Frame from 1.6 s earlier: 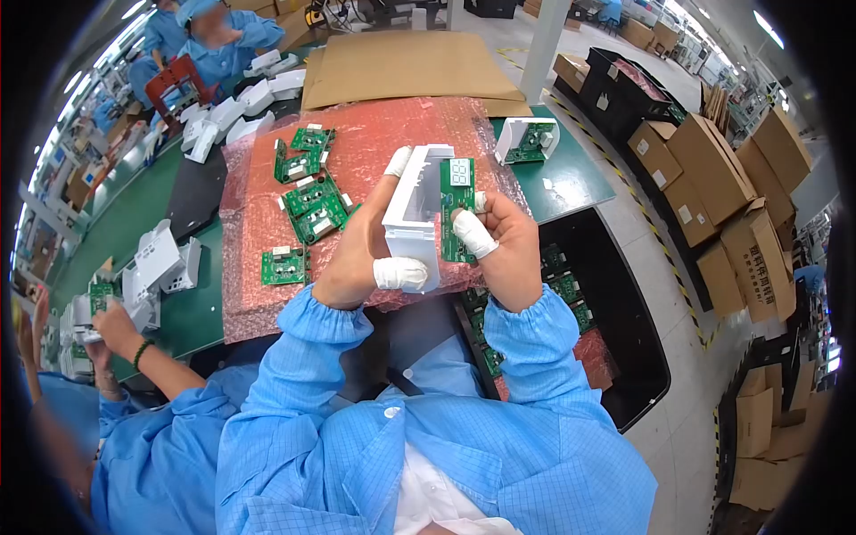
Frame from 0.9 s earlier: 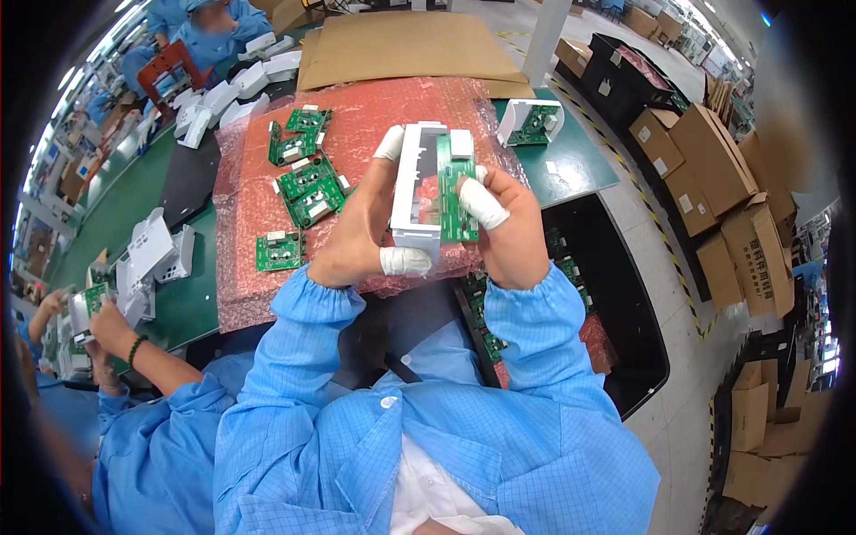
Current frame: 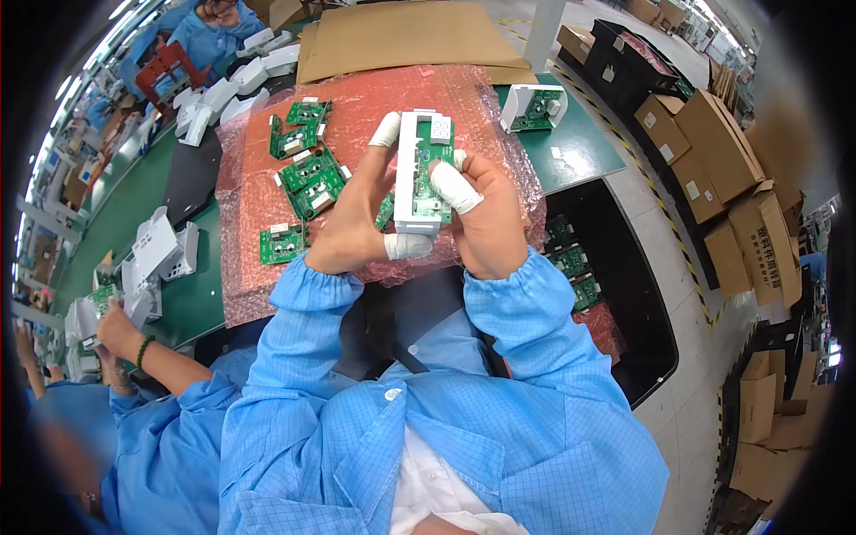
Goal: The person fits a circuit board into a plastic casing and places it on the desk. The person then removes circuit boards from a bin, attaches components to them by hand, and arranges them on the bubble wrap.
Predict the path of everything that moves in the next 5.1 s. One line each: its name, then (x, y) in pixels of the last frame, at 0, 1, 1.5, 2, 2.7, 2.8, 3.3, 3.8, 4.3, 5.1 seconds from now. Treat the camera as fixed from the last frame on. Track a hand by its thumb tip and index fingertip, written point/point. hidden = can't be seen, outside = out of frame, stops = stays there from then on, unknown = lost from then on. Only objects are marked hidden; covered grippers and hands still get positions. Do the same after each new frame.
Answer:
white plastic casing: (412, 174) (433, 142) (452, 161) (452, 173) (459, 179) (459, 179) (461, 187) (469, 191) (470, 147) (545, 125)
green circuit board with display: (432, 170) (459, 154) (481, 169) (485, 178) (490, 184) (491, 184) (494, 192) (481, 197) (482, 125) (549, 124)
left hand: (431, 249)/(397, 124) (403, 182)/(383, 136) (459, 204)/(464, 188) (473, 214)/(475, 204) (491, 234)/(488, 223) (492, 234)/(489, 224) (471, 245)/(492, 229) (463, 177)/(461, 145) (448, 120)/(442, 106) (542, 102)/(540, 87)
right hand: (438, 163)/(433, 158) (462, 190)/(475, 142) (491, 162)/(487, 146) (493, 174)/(491, 156) (503, 174)/(495, 155) (502, 175)/(496, 157) (499, 189)/(503, 167) (484, 193)/(493, 166) (475, 190)/(499, 153) (576, 233)/(573, 223)

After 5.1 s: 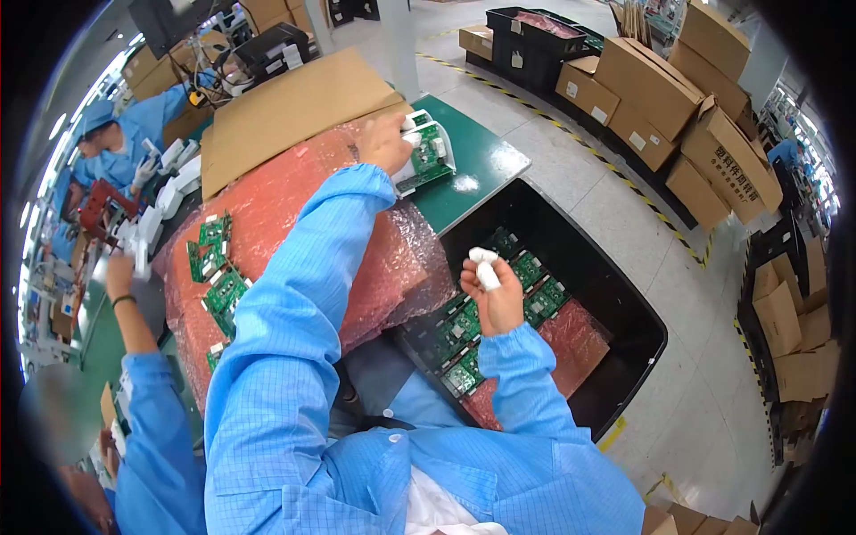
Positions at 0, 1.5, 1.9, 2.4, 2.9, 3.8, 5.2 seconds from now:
white plastic casing: (423, 158) (402, 139) stops
green circuit board with display: (429, 154) (416, 135) stops
pair of green circuit boards: hidden (548, 299) (549, 298) (550, 300) (537, 312) (520, 320) (470, 275)
left hand: (408, 137)/(402, 123) (464, 378)/(469, 369) (464, 379)/(466, 371) (462, 380)/(466, 372) (482, 343)/(484, 330) (500, 303)/(497, 283) (466, 246)/(472, 233)
right hand: (480, 265)/(477, 254) (547, 306)/(555, 310) (551, 304)/(558, 306) (555, 303)/(561, 301) (541, 320)/(544, 311) (530, 335)/(534, 315) (516, 305)/(514, 300)

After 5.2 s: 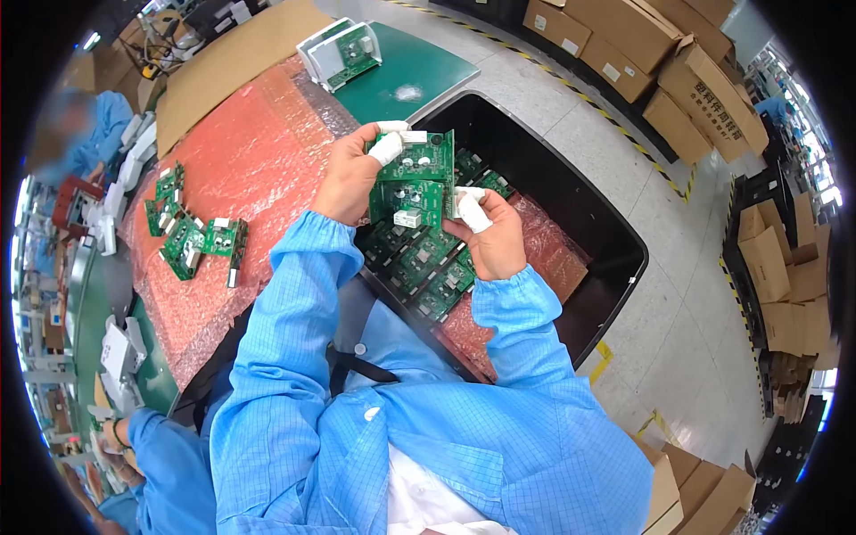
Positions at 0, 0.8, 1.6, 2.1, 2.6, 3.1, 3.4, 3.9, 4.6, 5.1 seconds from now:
pair of green circuit boards: (415, 181) (361, 149) (183, 128) (128, 230) (145, 221) stops
pair of green circuit boards: (492, 243) (492, 243) (492, 243) (492, 243) (492, 243) (492, 243) (492, 243) (494, 240) (501, 228) (459, 200)
left hand: (398, 140)/(406, 129) (348, 110)/(358, 99) (171, 113)/(171, 110) (120, 222)/(121, 221) (135, 217)/(133, 213) (167, 116)/(170, 89) (344, 200)/(362, 145) (336, 209)/(374, 141) (353, 189)/(368, 142) (425, 172)/(425, 163)
right hand: (461, 201)/(459, 196) (414, 165)/(407, 167) (426, 88)/(429, 79) (407, 85)/(410, 75) (411, 84)/(413, 76) (399, 98)/(400, 87) (529, 162)/(537, 157) (489, 253)/(498, 257) (502, 238)/(505, 236) (464, 218)/(474, 205)

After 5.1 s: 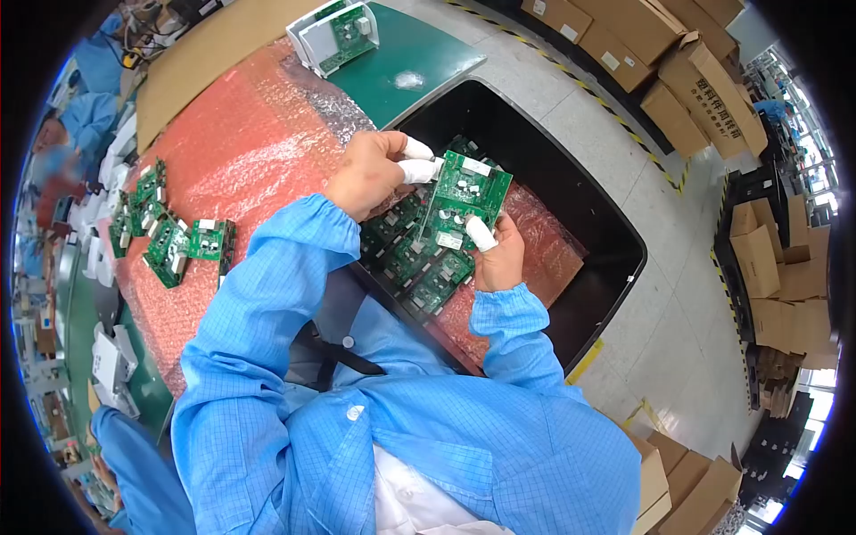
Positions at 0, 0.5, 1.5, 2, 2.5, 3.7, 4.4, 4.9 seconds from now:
pair of green circuit boards: (465, 201) (466, 184) (404, 165) (372, 162) (141, 256) (136, 278) stops
pair of green circuit boards: (451, 272) (451, 272) (451, 272) (451, 272) (451, 272) (451, 272) (460, 255) (463, 252)
left hand: (431, 171)/(430, 160) (419, 116)/(417, 97) (398, 127)/(400, 109) (364, 125)/(364, 108) (116, 252)/(114, 245) (357, 201)/(341, 145) (369, 202)/(365, 142) (363, 204)/(361, 148)
right hand: (470, 219)/(479, 205) (472, 199)/(480, 189) (445, 188)/(434, 173) (420, 186)/(418, 165) (411, 85)/(415, 70) (494, 103)/(501, 90) (458, 266)/(467, 272) (469, 261)/(474, 263)

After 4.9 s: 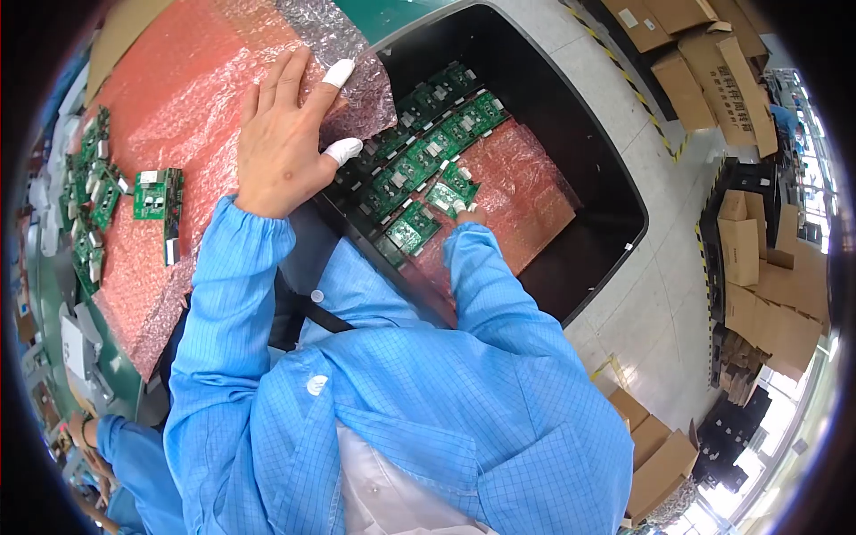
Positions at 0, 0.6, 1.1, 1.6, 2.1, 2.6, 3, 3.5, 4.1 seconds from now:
pair of green circuit boards: (452, 191) (469, 182) (490, 142) (499, 103) (375, 100) (236, 151) (140, 251) (111, 288) (114, 276)
left hand: (341, 138)/(345, 67) (423, 135)/(421, 113) (427, 39)/(428, 18) outside (361, 52)/(361, 17) (233, 94)/(233, 54) (119, 221)/(105, 190) (91, 281)/(82, 269) (93, 274)/(84, 269)
right hand: (456, 200)/(460, 202) (471, 193)/(484, 173) (486, 163)/(496, 149) (495, 127)/(508, 117) (452, 136)/(445, 110) (356, 148)/(345, 118) (233, 191)/(221, 166) (349, 42)/(347, 24) outside

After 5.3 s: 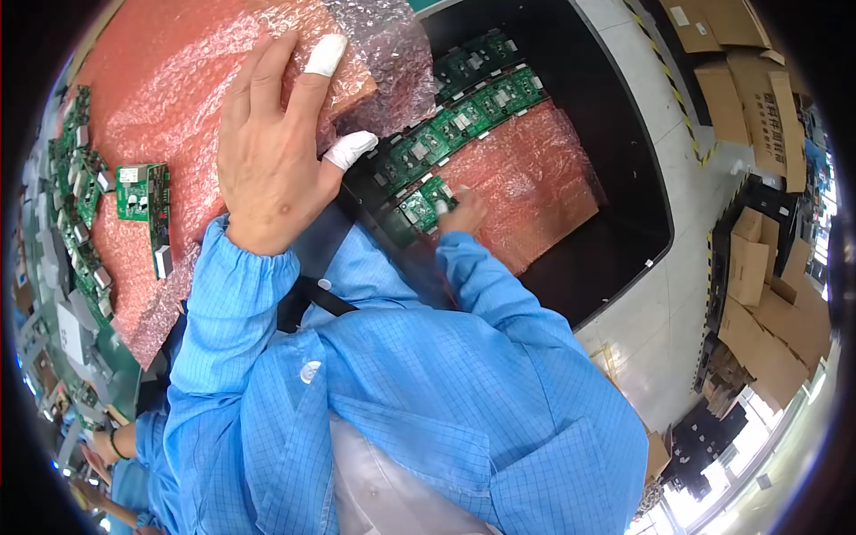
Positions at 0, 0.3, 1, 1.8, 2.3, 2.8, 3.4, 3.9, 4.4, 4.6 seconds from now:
pair of green circuit boards: (427, 205) (424, 204) (427, 204) (487, 221) (491, 207) (500, 188) (505, 184) (551, 172) (415, 184) (230, 257)
left hand: (358, 133)/(338, 42) (353, 133)/(341, 41) (343, 144)/(336, 46) (437, 171)/(431, 127) (412, 134)/(421, 102) (425, 115)/(427, 80) (436, 118)/(440, 80) outside (392, 101)/outside (176, 182)/(162, 86)
right hand: (441, 207)/(461, 189) (445, 191)/(462, 185) (426, 216)/(434, 222) (496, 210)/(503, 172) (490, 197)/(500, 153) (495, 183)/(506, 143) (494, 181)/(505, 139) (547, 187)/(547, 140) (434, 176)/(463, 118) (295, 222)/(308, 115)

